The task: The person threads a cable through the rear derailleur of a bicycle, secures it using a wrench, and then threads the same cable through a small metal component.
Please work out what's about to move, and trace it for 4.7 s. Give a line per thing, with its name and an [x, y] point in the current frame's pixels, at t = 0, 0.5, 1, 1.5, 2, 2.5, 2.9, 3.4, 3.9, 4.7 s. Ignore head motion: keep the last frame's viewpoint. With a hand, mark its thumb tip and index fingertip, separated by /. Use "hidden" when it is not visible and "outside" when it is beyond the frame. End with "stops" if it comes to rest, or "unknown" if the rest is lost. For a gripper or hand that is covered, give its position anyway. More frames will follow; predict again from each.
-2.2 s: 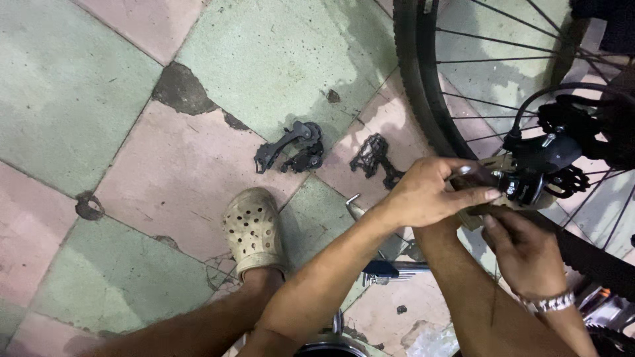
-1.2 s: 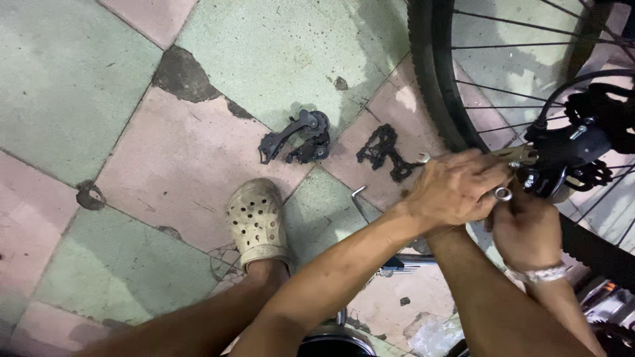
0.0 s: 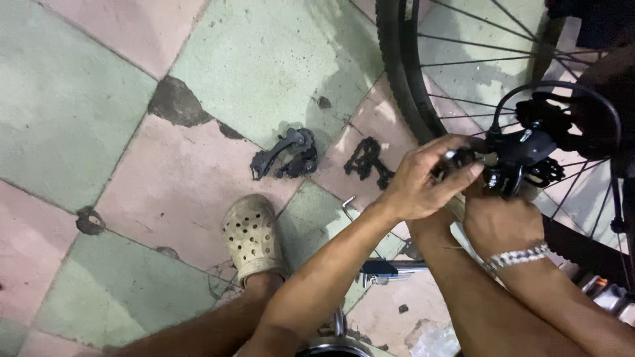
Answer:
small silver combination wrench: [446, 160] [455, 153] [468, 142] [452, 127] [439, 78] [474, 55] [477, 43] [445, 58] [458, 57] [414, 115]
thin steel shift cable: hidden hidden [519, 237] [498, 231] [499, 235] [496, 236] [492, 238] [476, 233] [458, 225] [477, 232]
left hand: [476, 177]/[473, 160] [498, 177]/[483, 148] [505, 161]/[488, 137] [507, 172]/[478, 131] [483, 102]/[474, 74] [507, 89]/[519, 59] [514, 87]/[525, 62] [485, 79]/[494, 51] [494, 81]/[505, 52] [451, 130]/[447, 124]
right hand: [476, 206]/[480, 205] [499, 239]/[484, 229] [549, 186]/[518, 209] [517, 191]/[488, 204] [517, 196]/[489, 215] [510, 194]/[483, 213] [501, 193]/[477, 209] [480, 189]/[462, 200] [459, 180]/[449, 190] [475, 201]/[461, 207]

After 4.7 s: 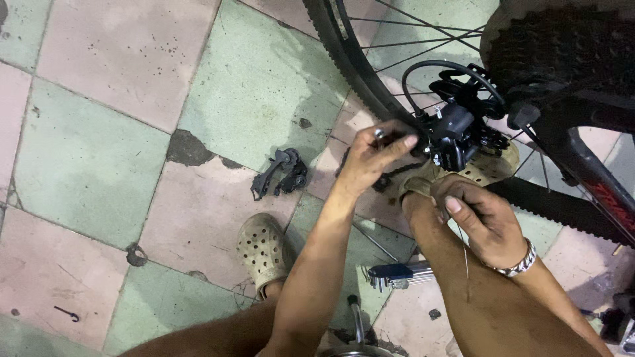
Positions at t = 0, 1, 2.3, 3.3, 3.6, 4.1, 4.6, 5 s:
small silver combination wrench: [379, 137] [391, 143] [408, 193] [430, 185] [418, 187] [417, 154] [415, 142] [413, 131]
thin steel shift cable: [461, 234] [452, 230] [454, 233] [465, 222] [460, 229] [472, 213] [498, 266] [498, 266]
left hand: [414, 142]/[415, 138] [419, 157]/[423, 145] [421, 169]/[413, 173] [435, 177]/[431, 156] [424, 180]/[420, 162] [404, 155]/[405, 141] [404, 126]/[402, 127] [410, 114]/[410, 121]
right hand: [448, 203]/[442, 211] [451, 202]/[445, 211] [450, 192]/[442, 204] [459, 177]/[444, 186] [452, 185]/[446, 200] [491, 162]/[464, 165] [468, 150]/[453, 154] [467, 146]/[448, 148]

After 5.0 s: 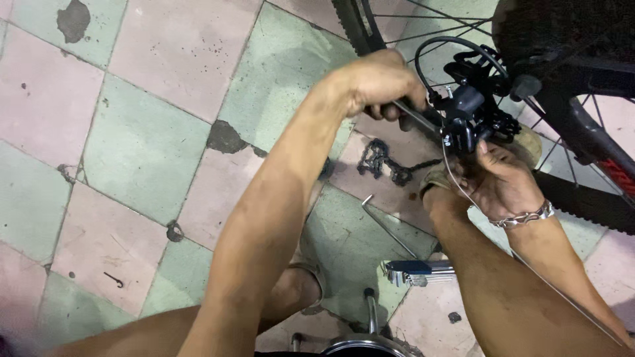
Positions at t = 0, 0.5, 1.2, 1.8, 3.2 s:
small silver combination wrench: [411, 113] hidden hidden [376, 263] [383, 259]
dark bicycle chain: [391, 166] [391, 166] [391, 166] [391, 166] [542, 293]
left hand: [418, 104]/[418, 111] [439, 179]/[424, 165] [388, 169]/[376, 165] [370, 205]/[356, 186] [429, 180]/[427, 156]
right hand: [485, 142]/[465, 145] [483, 140]/[471, 142] [512, 158]/[491, 154] outside/[576, 323] [518, 240]/[549, 230]

